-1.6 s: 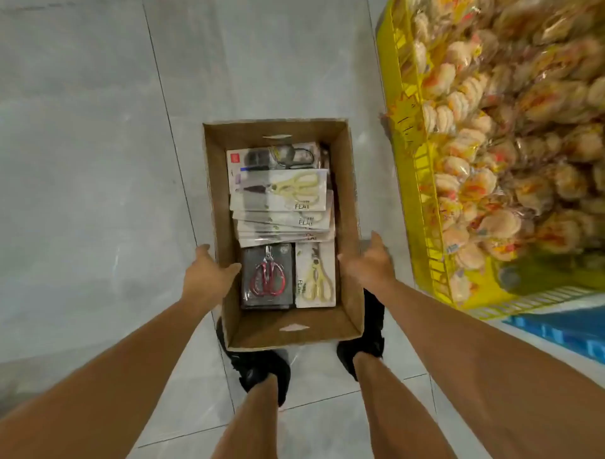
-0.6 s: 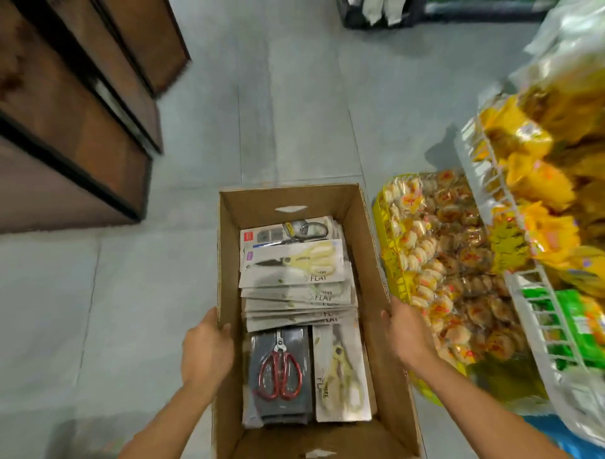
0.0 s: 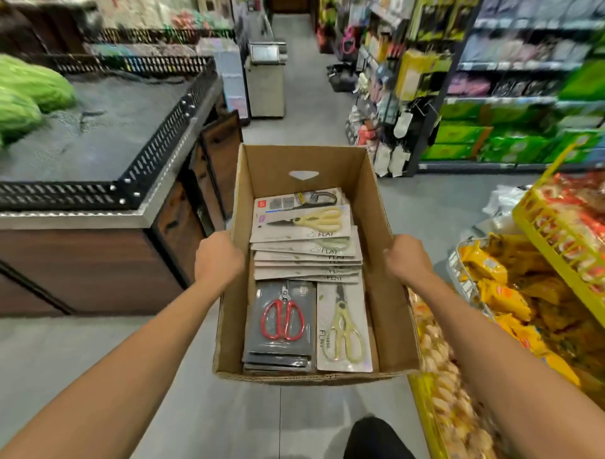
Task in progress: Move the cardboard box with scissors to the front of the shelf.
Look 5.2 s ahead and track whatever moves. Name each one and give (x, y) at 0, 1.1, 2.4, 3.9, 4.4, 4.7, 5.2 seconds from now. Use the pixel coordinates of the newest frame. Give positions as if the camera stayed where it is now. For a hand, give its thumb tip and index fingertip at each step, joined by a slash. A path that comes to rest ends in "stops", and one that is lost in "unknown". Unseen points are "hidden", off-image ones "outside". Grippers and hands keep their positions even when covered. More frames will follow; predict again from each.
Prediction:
open cardboard box: (312, 265) (308, 96) (319, 26) (351, 20) (378, 19) (399, 16) (434, 19)
left hand: (232, 248)/(238, 250) (266, 81)/(269, 82) (295, 9)/(294, 7) (341, 12)/(341, 13) (371, 14)/(371, 12) (392, 11)/(392, 10) (428, 16)/(428, 16)
right hand: (393, 252)/(390, 254) (351, 86)/(349, 82) (344, 9)/(343, 7) (365, 19)/(366, 21) (390, 19)/(389, 21) (411, 17)/(409, 18) (445, 19)/(443, 20)

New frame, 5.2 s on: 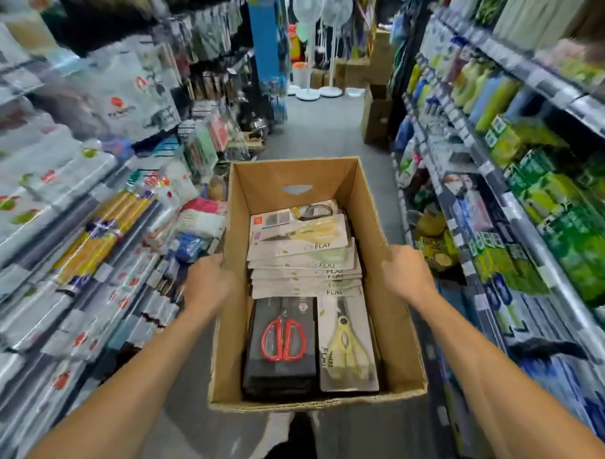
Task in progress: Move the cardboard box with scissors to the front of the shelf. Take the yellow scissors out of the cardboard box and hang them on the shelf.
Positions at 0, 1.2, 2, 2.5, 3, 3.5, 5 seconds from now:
open cardboard box: (310, 284) (300, 174) (280, 213) (283, 232) (286, 235) (257, 234) (257, 234)
packaged yellow scissors: (346, 341) (346, 341) (346, 341) (346, 341) (346, 341) (346, 341) (307, 216)
packaged yellow scissors: (298, 237) (298, 237) (298, 237) (298, 237) (298, 237) (298, 237) (282, 224)
left hand: (230, 275)/(231, 277) (274, 165)/(275, 162) (274, 215)/(274, 217) (281, 239)/(278, 239) (287, 241)/(286, 242) (287, 221)/(284, 219) (279, 225)/(281, 230)
right hand: (394, 263)/(390, 272) (323, 132)/(317, 137) (282, 177)/(280, 181) (284, 202)/(280, 203) (289, 209)/(288, 210) (300, 222)/(298, 221) (304, 212)/(306, 213)

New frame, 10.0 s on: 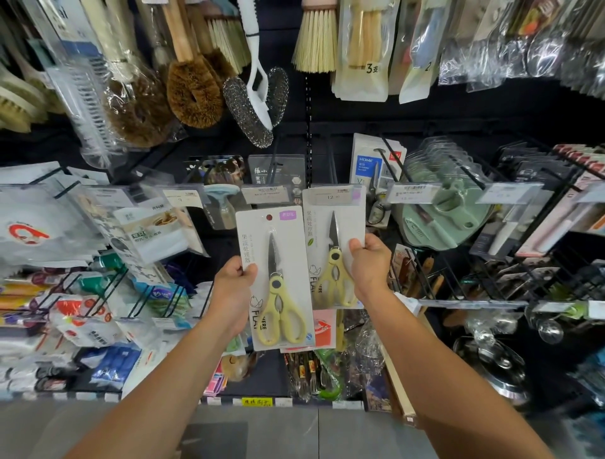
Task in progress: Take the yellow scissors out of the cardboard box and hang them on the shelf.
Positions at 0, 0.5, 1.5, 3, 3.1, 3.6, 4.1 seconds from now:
packaged yellow scissors: (335, 248) (332, 231) (328, 172) stops
packaged yellow scissors: (276, 278) (277, 278) (316, 268) (331, 251) (331, 251) (335, 245) (336, 241)
left hand: (253, 266)/(261, 258) (255, 267)/(263, 260) (297, 256)/(303, 254) (310, 245)/(312, 249) (308, 246)/(311, 250) (311, 238)/(311, 246) (311, 235)/(314, 240)
right hand: (354, 243)/(347, 241) (348, 222)/(345, 219) (369, 247)/(368, 247) (395, 354)/(401, 354) stops

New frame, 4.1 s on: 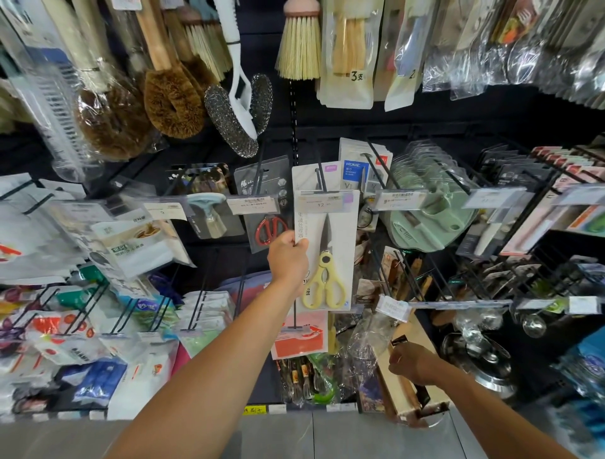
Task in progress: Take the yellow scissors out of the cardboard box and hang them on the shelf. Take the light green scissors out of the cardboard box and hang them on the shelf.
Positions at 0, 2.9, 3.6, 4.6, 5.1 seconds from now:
packaged yellow scissors: (326, 252) (310, 213) stops
left hand: (301, 243)/(303, 248) outside outside outside outside
right hand: (388, 361)/(392, 361) outside outside outside outside

